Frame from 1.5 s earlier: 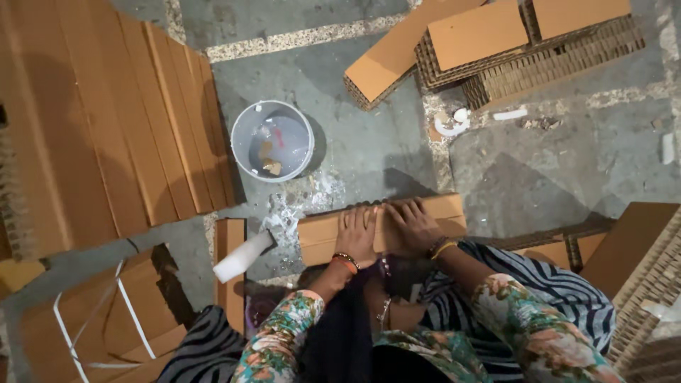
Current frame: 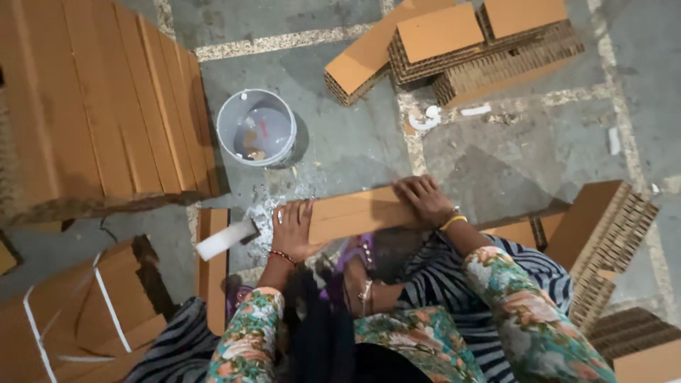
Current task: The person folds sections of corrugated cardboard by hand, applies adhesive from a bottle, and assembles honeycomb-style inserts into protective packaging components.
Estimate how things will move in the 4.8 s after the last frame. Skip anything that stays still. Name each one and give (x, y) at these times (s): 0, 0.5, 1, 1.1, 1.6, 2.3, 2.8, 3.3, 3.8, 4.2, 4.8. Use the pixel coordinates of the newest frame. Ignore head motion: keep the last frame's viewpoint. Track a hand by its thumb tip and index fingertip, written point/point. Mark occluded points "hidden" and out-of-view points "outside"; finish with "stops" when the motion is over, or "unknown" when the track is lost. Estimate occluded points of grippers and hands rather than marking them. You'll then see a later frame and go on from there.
left hand: (330, 238)/(310, 199) (352, 230)/(340, 187) (345, 222)/(340, 188) (345, 222)/(341, 187) (328, 242)/(311, 197) (322, 232)/(309, 191) (333, 243)/(316, 198) (345, 226)/(342, 184) (352, 233)/(342, 193) (315, 235)/(299, 196) (319, 236)/(301, 198)
right hand: (403, 224)/(399, 183) (371, 233)/(365, 181) (372, 229)/(368, 180) (374, 234)/(369, 185) (405, 229)/(398, 180) (408, 217)/(401, 173) (378, 237)/(374, 188) (357, 225)/(352, 179) (359, 235)/(352, 191) (400, 218)/(390, 177) (396, 218)/(391, 179)

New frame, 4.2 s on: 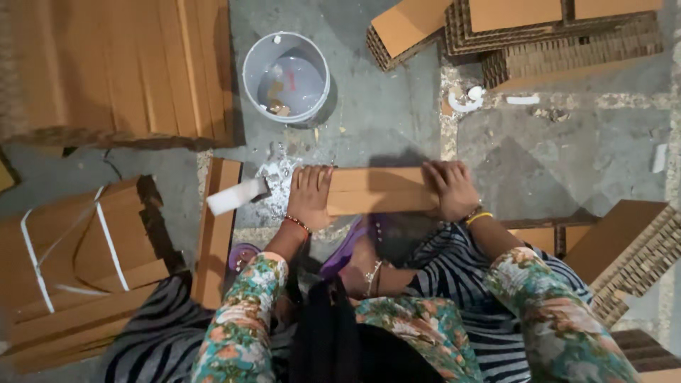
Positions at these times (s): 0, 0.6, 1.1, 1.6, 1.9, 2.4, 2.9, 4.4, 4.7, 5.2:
honeycomb cardboard block with edge cover: (381, 190) (382, 192) (382, 192) (376, 189) (380, 194) (385, 190) (384, 189) (388, 191) (391, 179) (386, 174)
left hand: (338, 210)/(329, 166) (342, 211)/(330, 169) (370, 205)/(369, 169) (361, 213)/(364, 168) (367, 205)/(366, 167) (314, 216)/(332, 167) (316, 212)/(335, 162) (311, 158)/(313, 162) (314, 165)/(311, 180) (326, 153)/(320, 152)
right hand: (428, 207)/(427, 161) (424, 205)/(428, 164) (388, 189)/(381, 165) (382, 204)/(373, 164) (383, 203)/(377, 169) (451, 204)/(445, 159) (451, 210)/(446, 165) (471, 164)/(474, 163) (474, 167)/(484, 171) (449, 162)/(453, 155)

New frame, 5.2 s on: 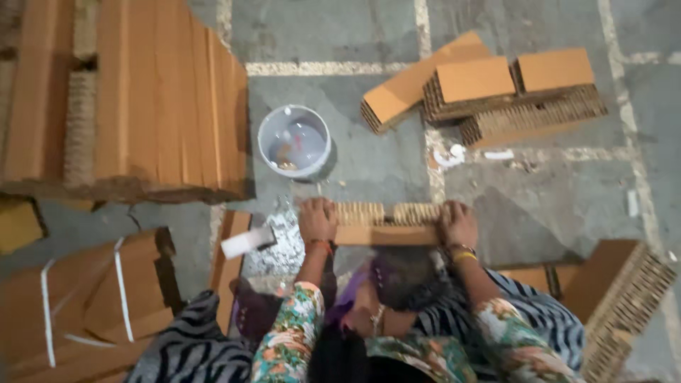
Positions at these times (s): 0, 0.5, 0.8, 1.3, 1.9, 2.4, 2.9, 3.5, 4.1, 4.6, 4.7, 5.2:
honeycomb cardboard block with edge cover: (385, 223) (385, 225) (385, 225) (379, 225) (383, 224) (378, 239) (382, 231) (394, 219) (378, 219) (378, 221) stops
left hand: (330, 205)/(324, 204) (330, 203)/(328, 202) (333, 200)/(326, 193) (361, 203)/(355, 199) (363, 204)/(358, 200) (310, 212)/(306, 214) (317, 199)/(316, 205) (301, 194)/(312, 206) (295, 193)/(303, 201) (292, 196)/(297, 200) (298, 199)/(297, 201) (371, 192)/(366, 205)
right hand: (442, 212)/(445, 206) (442, 212)/(448, 208) (441, 207)/(448, 206) (384, 205)/(390, 204) (387, 202)/(392, 200) (439, 212)/(444, 212) (446, 206)/(444, 211) (492, 202)/(480, 208) (467, 201)/(461, 211) (466, 204)/(460, 214) (467, 205)/(464, 210) (374, 196)/(380, 201)

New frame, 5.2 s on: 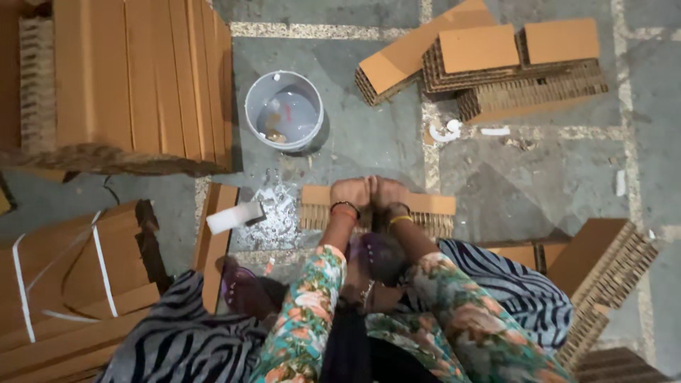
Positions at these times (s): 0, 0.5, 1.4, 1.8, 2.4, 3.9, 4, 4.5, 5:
honeycomb cardboard block with edge cover: (378, 211) (373, 210) (378, 212) (379, 210) (415, 162) (508, 170) (513, 172) (373, 138) (95, 102)
left hand: (367, 178)/(362, 191) (363, 181)/(356, 190) (310, 177)/(308, 181) (311, 174)/(306, 179) (340, 166)/(304, 123) (436, 262)/(417, 201) (436, 267)/(422, 208) (339, 221)/(207, 163) outside
right hand: (371, 182)/(376, 187) (367, 178)/(369, 184) (446, 178)/(440, 188) (445, 184)/(448, 187) (502, 218)/(484, 184) (456, 220)/(452, 200) (457, 219)/(457, 199) (433, 276)/(486, 150) (367, 235)/(365, 214)

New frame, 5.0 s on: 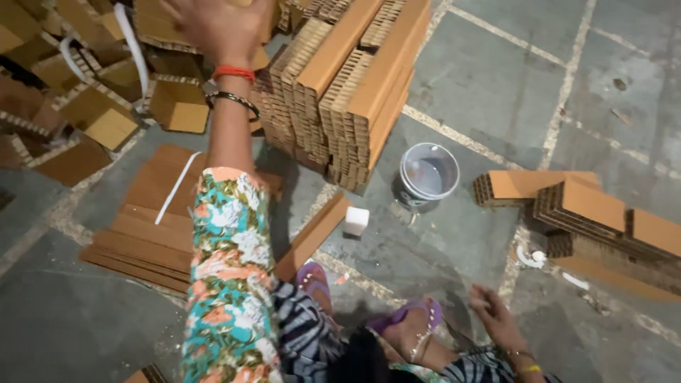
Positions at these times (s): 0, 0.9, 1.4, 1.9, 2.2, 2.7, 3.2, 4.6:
honeycomb cardboard block with edge cover: (471, 94) (266, 23) (268, 32) (289, 35) (281, 38) (280, 45) (270, 37) (264, 35)
tall stack of honeycomb cardboard blocks: (375, 85) (375, 85) (375, 85) (375, 85) (375, 85) (398, 93) (370, 82) (372, 88)
left hand: outside (264, 63)/(250, 30) (274, 69)/(261, 33) (291, 76)/(281, 38) (286, 77)/(278, 38) (287, 74)/(272, 36) (284, 65)/(266, 33) (272, 63)/(253, 33)
right hand: (472, 298)/(473, 279) (454, 324)/(452, 317) (450, 322)/(447, 311) (446, 318)/(447, 309) (456, 214)/(459, 197) (398, 121)/(414, 102) (362, 124)/(378, 69) (406, 251)/(411, 237)

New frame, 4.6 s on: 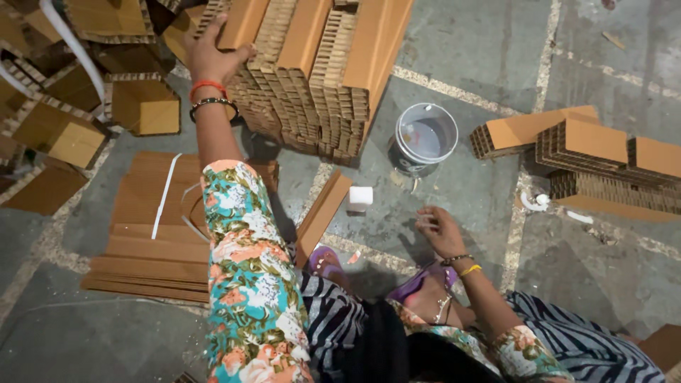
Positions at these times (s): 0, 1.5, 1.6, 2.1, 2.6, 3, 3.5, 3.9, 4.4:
honeycomb cardboard block with edge cover: (234, 16) (246, 2) (249, 1) (247, 10) hidden hidden hidden hidden hidden
white foam block: (361, 198) (361, 198) (361, 198) (408, 223) (534, 260) (543, 258) (545, 259) (543, 263) (559, 270)
folded brown cardboard strip: (322, 218) (322, 218) (322, 218) (322, 218) (340, 217) (347, 211) (352, 215) (364, 214) (372, 235)
left hand: (249, 47)/(222, 15) (236, 20)/outside (236, 20)/(212, 0) (215, 25)/(198, 13) (343, 235)/(338, 228) (348, 268)/(343, 262) (348, 265)/(343, 260) (353, 251)/(348, 245) (346, 229)/(344, 226)
right hand: (417, 226)/(421, 211) (386, 221)/(396, 189) (374, 216)/(386, 178) (413, 234)/(418, 228) (555, 276)/(543, 269) (568, 273)/(549, 267) (569, 272)/(551, 266) (569, 275)/(551, 271) (581, 286)/(561, 278)

